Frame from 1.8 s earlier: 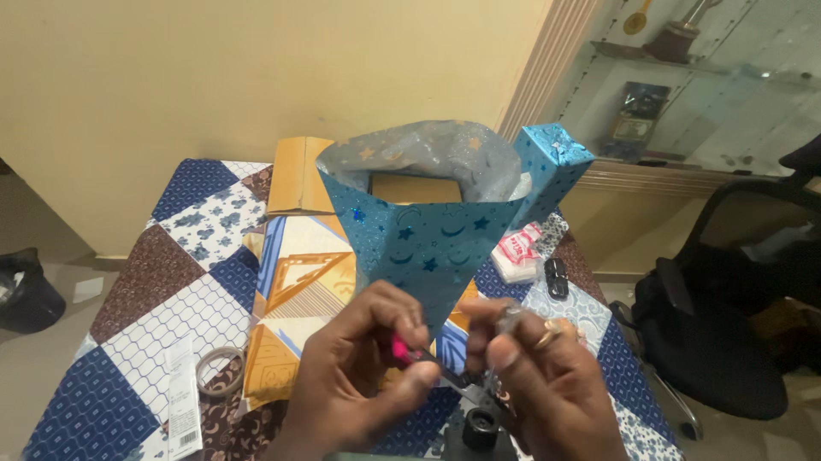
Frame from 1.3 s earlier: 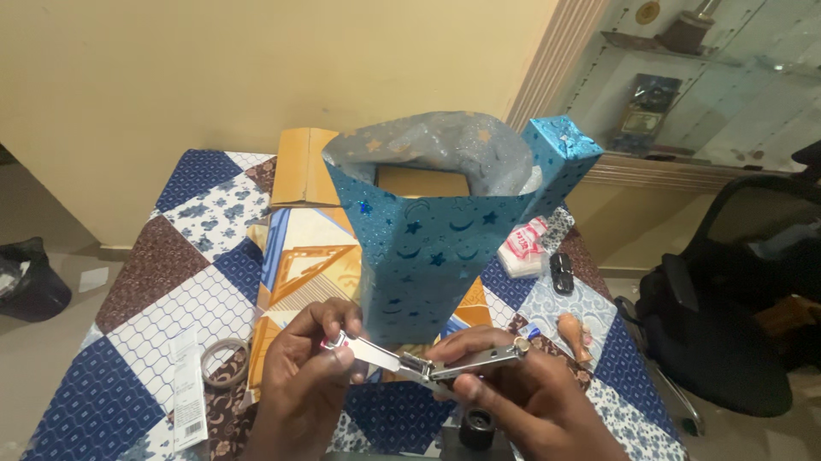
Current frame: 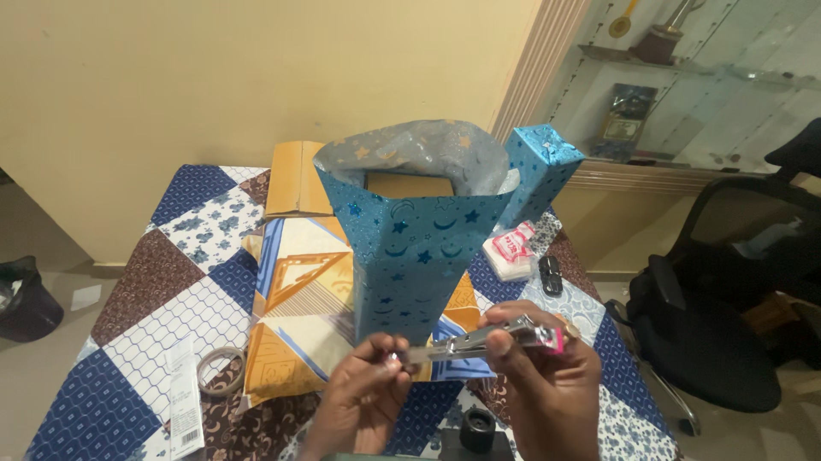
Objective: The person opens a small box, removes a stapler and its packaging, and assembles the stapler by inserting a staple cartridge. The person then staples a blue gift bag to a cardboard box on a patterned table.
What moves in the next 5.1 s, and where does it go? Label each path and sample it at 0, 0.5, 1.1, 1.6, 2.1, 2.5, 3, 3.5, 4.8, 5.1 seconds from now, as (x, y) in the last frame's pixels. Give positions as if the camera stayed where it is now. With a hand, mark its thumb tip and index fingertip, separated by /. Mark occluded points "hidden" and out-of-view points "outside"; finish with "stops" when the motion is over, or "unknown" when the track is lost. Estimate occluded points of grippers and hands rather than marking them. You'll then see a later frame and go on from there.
pink and silver stapler: (472, 344) (495, 312) (426, 225) (417, 225) (398, 231) (389, 231) (393, 235) (440, 245) hidden hidden
large box in blue star-patterned gift wrap: (413, 237) (413, 237) (395, 235) (404, 216) (411, 220) (411, 222) (420, 221) (420, 235) (438, 253) (438, 253)
left hand: (392, 365)/(389, 348) (435, 415)/(440, 388) (381, 344)/(389, 308) (398, 260)/(388, 218) (391, 262)/(381, 228) (386, 263)/(378, 235) (391, 269)/(383, 237) (395, 274)/(382, 237) outside outside/(184, 447)
right hand: (501, 339)/(492, 326) (479, 308)/(468, 346) (420, 222)/(448, 158) (412, 218)/(431, 163) (392, 224)/(403, 186) (384, 243)/(398, 197) (385, 248)/(401, 204) (444, 245)/(453, 211) (434, 425)/(430, 416) outside/(289, 447)

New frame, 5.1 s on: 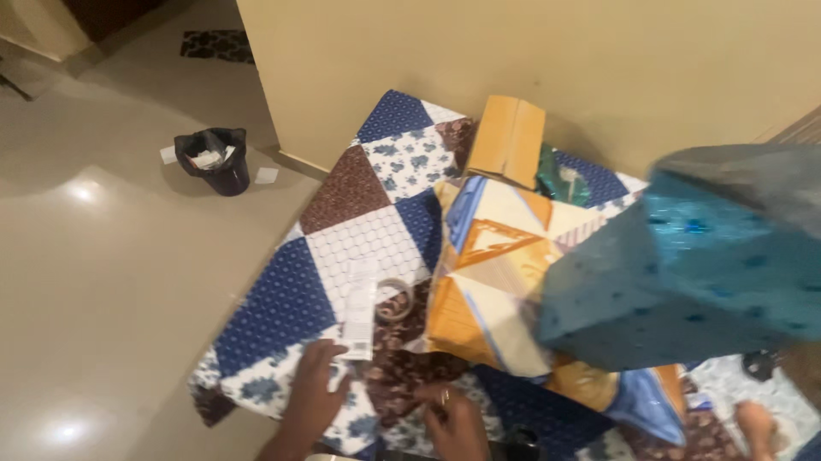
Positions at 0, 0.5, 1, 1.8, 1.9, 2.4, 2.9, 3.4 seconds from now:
roll of tape: (391, 300) (380, 298) (380, 254) (383, 282) (377, 291) (376, 310) stops
left hand: (350, 375)/(345, 346) (341, 373)/(352, 333) (340, 329)/(342, 298) (274, 436)/(275, 429) (283, 434)/(273, 420) (287, 425)/(283, 434) (289, 439)/(293, 436) (289, 434)/(294, 435)
right hand: (429, 406)/(426, 388) (383, 339)/(381, 335) (391, 281)/(385, 274) (383, 300)/(386, 288) (379, 303)/(383, 279) (340, 437)/(329, 420) (283, 437)/(271, 419) (280, 436)/(278, 418)

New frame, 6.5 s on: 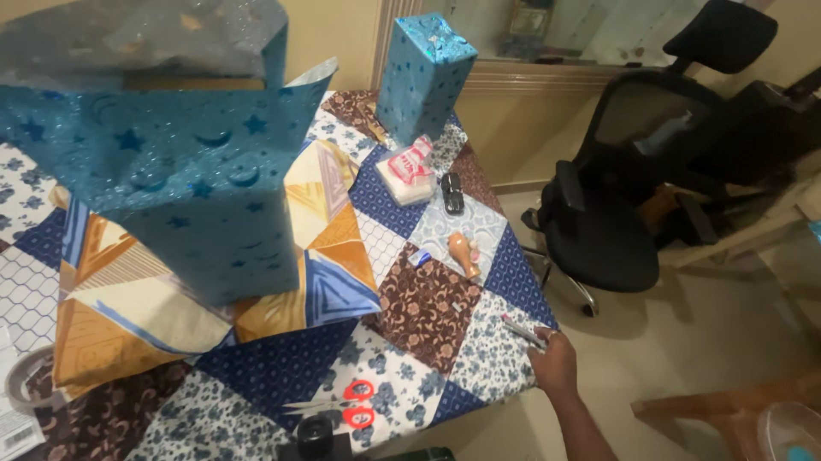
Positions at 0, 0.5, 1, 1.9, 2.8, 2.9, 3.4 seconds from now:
pink and silver stapler: (526, 334) (536, 333) (457, 326) (222, 159) (206, 167) (208, 165) (219, 183)
large box in blue star-patterned gift wrap: (192, 160) (192, 160) (192, 160) (263, 154) (265, 150) (266, 148) (277, 154)
right hand: (525, 342)/(532, 326) (529, 333)/(528, 328) (469, 305)/(447, 274) (209, 159)/(217, 106) (184, 150)/(204, 140) (186, 152)/(205, 143) (196, 164)/(209, 146)

